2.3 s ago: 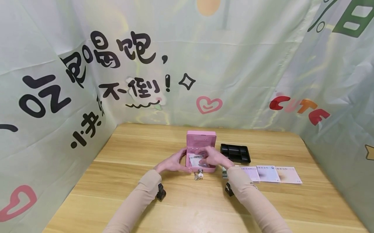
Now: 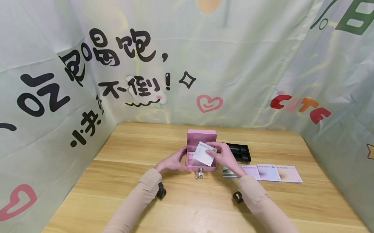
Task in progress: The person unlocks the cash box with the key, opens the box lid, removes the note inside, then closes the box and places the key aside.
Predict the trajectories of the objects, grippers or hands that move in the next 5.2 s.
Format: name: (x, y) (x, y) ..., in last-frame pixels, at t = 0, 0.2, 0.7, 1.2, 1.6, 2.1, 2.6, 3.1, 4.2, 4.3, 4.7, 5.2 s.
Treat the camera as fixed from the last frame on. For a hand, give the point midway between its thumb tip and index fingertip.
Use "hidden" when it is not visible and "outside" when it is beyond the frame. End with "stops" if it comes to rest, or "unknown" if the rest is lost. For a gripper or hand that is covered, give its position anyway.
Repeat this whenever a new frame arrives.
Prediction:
pale green folded banknote: (205, 153) (210, 157) (220, 159) (229, 167) (232, 175) (235, 186) (234, 189) stops
right hand: (209, 149) (214, 150) (225, 153) (237, 162) (242, 169) (244, 179) (242, 183) (242, 182) (237, 162) (232, 157) (213, 151) (201, 155)

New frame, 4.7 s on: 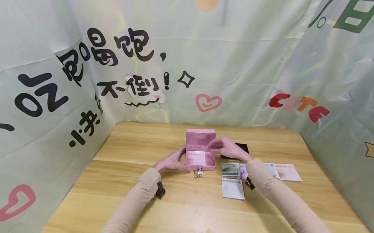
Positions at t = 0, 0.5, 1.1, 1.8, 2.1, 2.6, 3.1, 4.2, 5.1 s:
pink folded banknote: (196, 158) (196, 158) (197, 159) (197, 158) (197, 158) (197, 158) (198, 156) (200, 151) (213, 154)
right hand: (212, 150) (200, 154) (199, 156) (202, 154) (202, 154) (203, 154) (204, 150) (210, 145) (224, 148)

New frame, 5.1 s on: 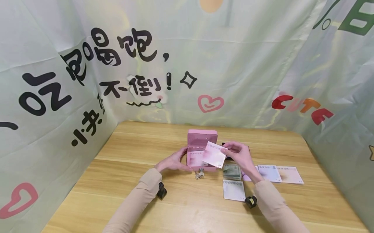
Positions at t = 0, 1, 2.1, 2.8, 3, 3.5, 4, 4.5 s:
pink folded banknote: (214, 155) (236, 163) (257, 176) (261, 184) (260, 186) (260, 191) stops
right hand: (226, 149) (247, 157) (267, 168) (269, 175) (269, 177) (266, 182) stops

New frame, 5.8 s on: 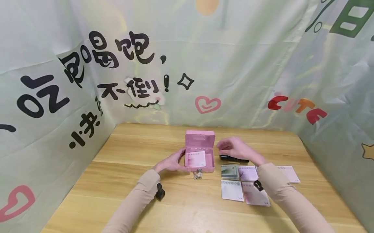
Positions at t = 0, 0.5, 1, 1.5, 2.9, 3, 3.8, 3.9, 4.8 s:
right hand: (221, 152) (207, 154) (203, 158) (203, 159) (201, 160) (201, 160) (201, 157) (201, 158) (204, 150)

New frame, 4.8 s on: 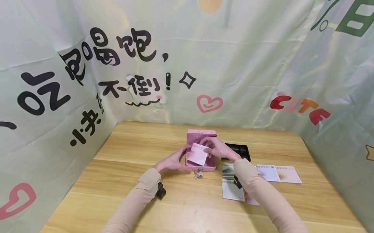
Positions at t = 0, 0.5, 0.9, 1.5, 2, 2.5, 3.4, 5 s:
pink folded banknote: (198, 154) (204, 153) (214, 156) (228, 162) (241, 166) (255, 171) (272, 183) (279, 196)
right hand: (205, 149) (212, 147) (221, 148) (237, 154) (250, 158) (263, 163) (281, 174) unknown

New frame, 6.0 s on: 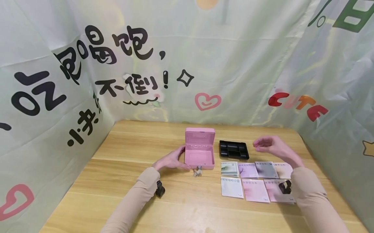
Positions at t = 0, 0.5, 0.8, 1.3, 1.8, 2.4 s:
right hand: (258, 148) (240, 146) (236, 148) (234, 150) stops

